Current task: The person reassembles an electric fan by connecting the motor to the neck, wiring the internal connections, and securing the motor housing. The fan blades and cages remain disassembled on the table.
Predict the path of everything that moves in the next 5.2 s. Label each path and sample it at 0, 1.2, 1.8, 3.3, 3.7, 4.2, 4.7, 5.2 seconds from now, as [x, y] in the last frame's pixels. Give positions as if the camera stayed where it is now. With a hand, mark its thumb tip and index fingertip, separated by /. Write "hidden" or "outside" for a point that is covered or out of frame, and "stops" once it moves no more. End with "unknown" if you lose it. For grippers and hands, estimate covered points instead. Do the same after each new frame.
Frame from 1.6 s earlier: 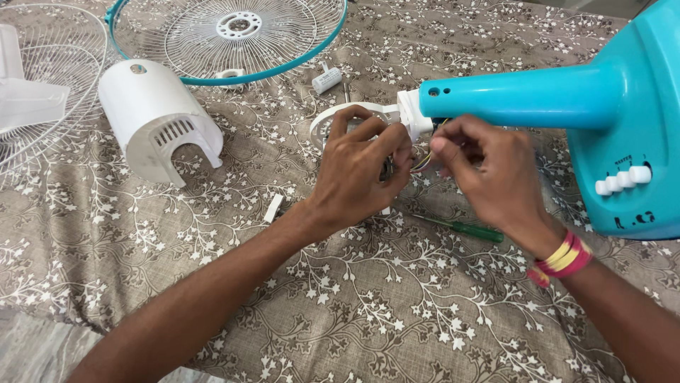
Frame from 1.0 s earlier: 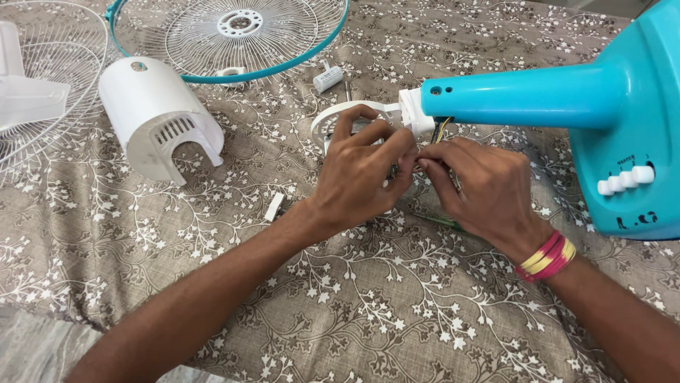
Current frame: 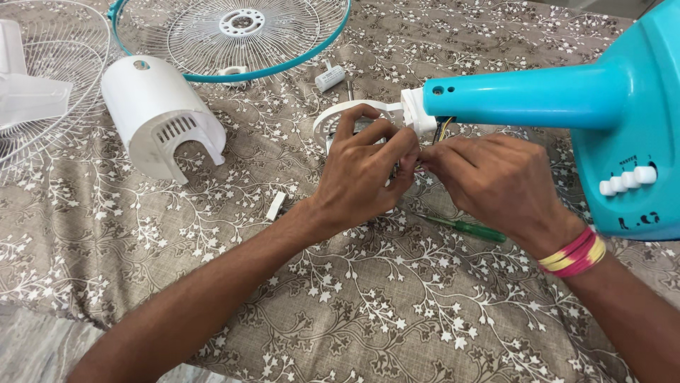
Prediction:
teal fan body with motor: [557, 98] [552, 98] [555, 95] [592, 96] [609, 98] [615, 94] [602, 68] [600, 68]
left hand: [409, 158]/[411, 150] [406, 157]/[406, 154] [408, 162]/[408, 150] [380, 220]/[357, 136] [365, 201]/[359, 108] [359, 145]/[345, 71] [362, 126]/[341, 71] [355, 135]/[325, 68]
right hand: [425, 166]/[429, 151] [421, 166]/[425, 155] [422, 165]/[422, 154] [493, 126]/[489, 66] [504, 128]/[493, 72] [492, 125]/[492, 67] [485, 102]/[482, 61] [486, 100]/[484, 58]

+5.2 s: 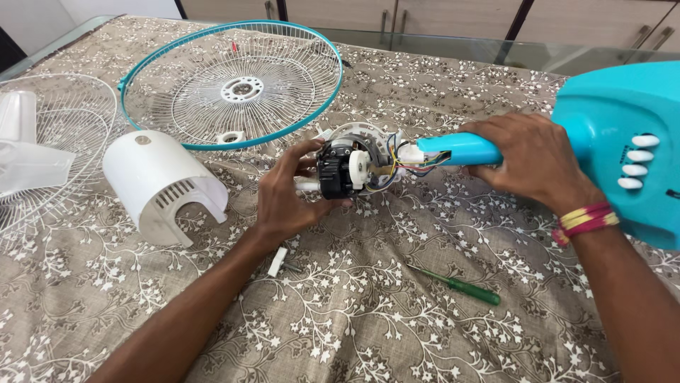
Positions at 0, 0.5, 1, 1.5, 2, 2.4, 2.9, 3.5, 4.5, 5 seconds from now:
teal fan body with motor: [569, 143] [552, 164] [536, 165] [532, 163] [534, 170] [530, 174] [532, 177] [526, 158] [525, 156] [533, 166]
white plastic motor housing: [164, 185] [164, 185] [164, 185] [164, 185] [164, 185] [169, 188] [174, 182] [240, 145] [259, 166] [216, 137]
left hand: [349, 200]/[318, 141] [348, 212]/[327, 154] [349, 210]/[327, 153] [346, 212]/[327, 151] [275, 190]/[278, 157] [163, 163]/[95, 144] [152, 160]/[129, 155] [210, 163]/[214, 126] [218, 180]/[219, 137] [171, 161]/[189, 134]
right hand: [470, 165]/[464, 129] [419, 205]/[416, 126] [376, 221]/[365, 151] [366, 212]/[349, 155] [367, 219]/[350, 164] [374, 228]/[346, 191] [371, 233]/[345, 200] [366, 196]/[353, 137] [364, 196]/[354, 132] [366, 206]/[355, 146]

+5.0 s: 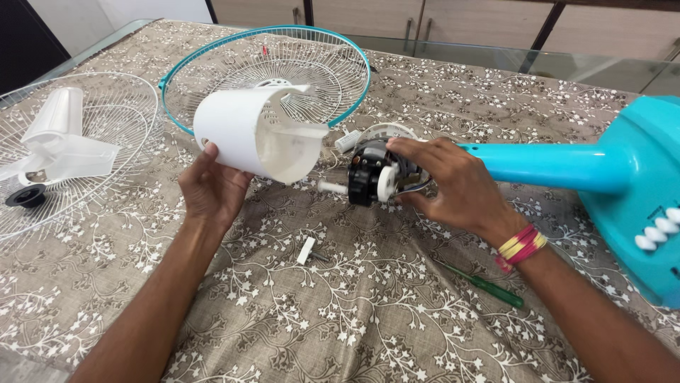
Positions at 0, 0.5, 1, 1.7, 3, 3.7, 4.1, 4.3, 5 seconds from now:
teal fan body with motor: [565, 167] [573, 176] [579, 180] [575, 181] [593, 169] [610, 211] [603, 212] [601, 213] [595, 213]
white plastic motor housing: [256, 133] [259, 134] [260, 129] [270, 125] [290, 128] [302, 156] [331, 166] [329, 170] [343, 175]
left hand: [219, 152]/[231, 130] [228, 151]/[234, 131] [211, 141]/[233, 131] [223, 137]/[249, 135] [252, 145]/[260, 139] [253, 152]/[261, 156] [279, 154]/[288, 144] [278, 149]/[287, 144] [313, 167]/[294, 141]
right hand: [397, 201]/[390, 143] [401, 227]/[379, 185] [407, 153]/[410, 142] [371, 154]/[384, 161] [417, 206]/[439, 163] [435, 250]/[456, 227] [431, 261]/[450, 238] [431, 261]/[451, 241] [423, 269]/[438, 247]

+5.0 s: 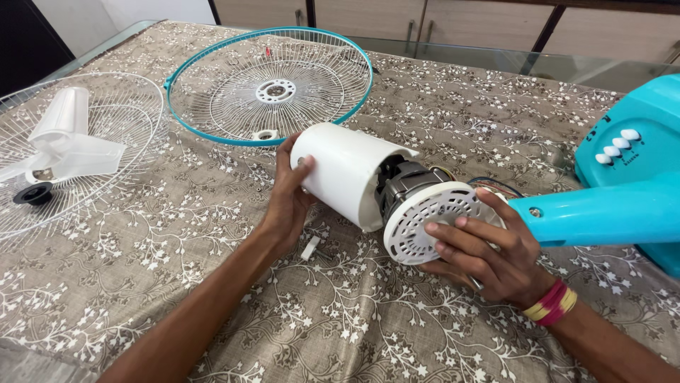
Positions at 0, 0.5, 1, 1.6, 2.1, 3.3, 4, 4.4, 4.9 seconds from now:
teal fan body with motor: [595, 215] [593, 217] [587, 219] [586, 218] [574, 213] [578, 115] [569, 111] [563, 111] [561, 111]
white plastic motor housing: [345, 173] [353, 174] [379, 191] [382, 194] [374, 198] [384, 204] [380, 197] stops
left hand: [316, 166]/[297, 140] [339, 189]/[305, 145] [359, 219]/[339, 156] [360, 218]/[346, 161] [341, 213]/[339, 167] [359, 244]/[356, 189] [377, 236]/[327, 104] [393, 212]/[370, 130] [390, 211]/[367, 132]
right hand: [424, 268]/[439, 246] [420, 272]/[438, 253] [417, 280]/[432, 259] [415, 283]/[431, 259] [407, 288]/[418, 264] [405, 193]/[398, 118] [407, 193]/[408, 111] [410, 207]/[411, 133] [428, 167]/[418, 141]

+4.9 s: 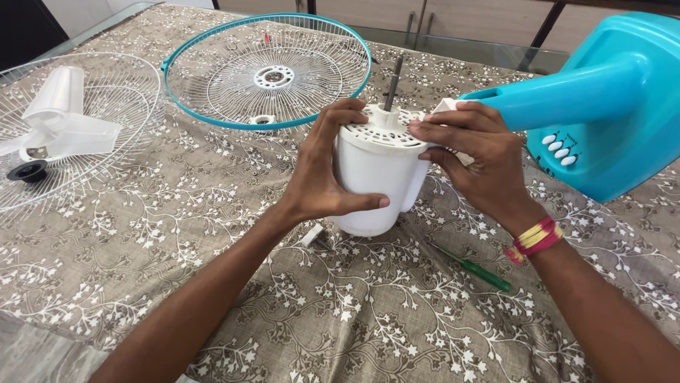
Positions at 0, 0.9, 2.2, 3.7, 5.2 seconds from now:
teal fan body with motor: [552, 100] [539, 103] [546, 107] [578, 103] [578, 109]
white plastic motor housing: [377, 183] [368, 190] [364, 206] [371, 209] [370, 209]
left hand: [384, 198]/[363, 119] [369, 224]/[362, 135] [328, 157]/[347, 145] [409, 124]/[397, 143] [401, 120]/[391, 126]
right hand: [422, 155]/[414, 129] [360, 232]/[374, 150] [364, 230]/[375, 182] [412, 211]/[427, 122] [416, 200]/[420, 130]

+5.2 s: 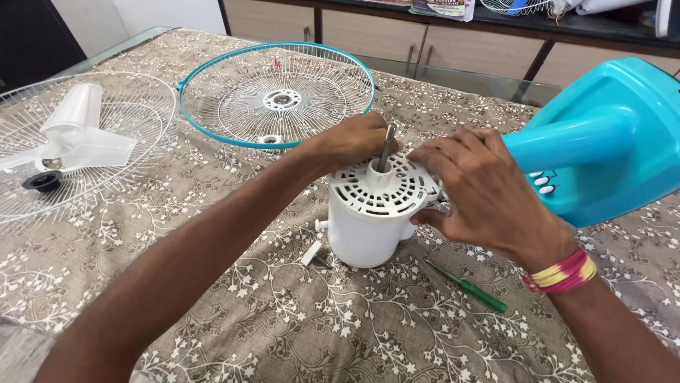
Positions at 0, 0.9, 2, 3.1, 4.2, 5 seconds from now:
teal fan body with motor: [563, 143] [566, 144] [560, 144] [560, 144] [534, 134] [548, 138]
white plastic motor housing: [368, 229] [370, 232] [365, 232] [366, 234] [368, 229] [353, 214]
left hand: [399, 145]/[389, 150] [401, 145]/[388, 151] [335, 152]/[359, 176] [347, 185]/[364, 184] [346, 173]/[316, 133] [437, 207]/[418, 199]
right hand: [411, 222]/[416, 156] [416, 226]/[416, 166] [420, 219]/[423, 186] [413, 221]/[424, 185] [437, 228]/[418, 205] [424, 230]/[415, 211]

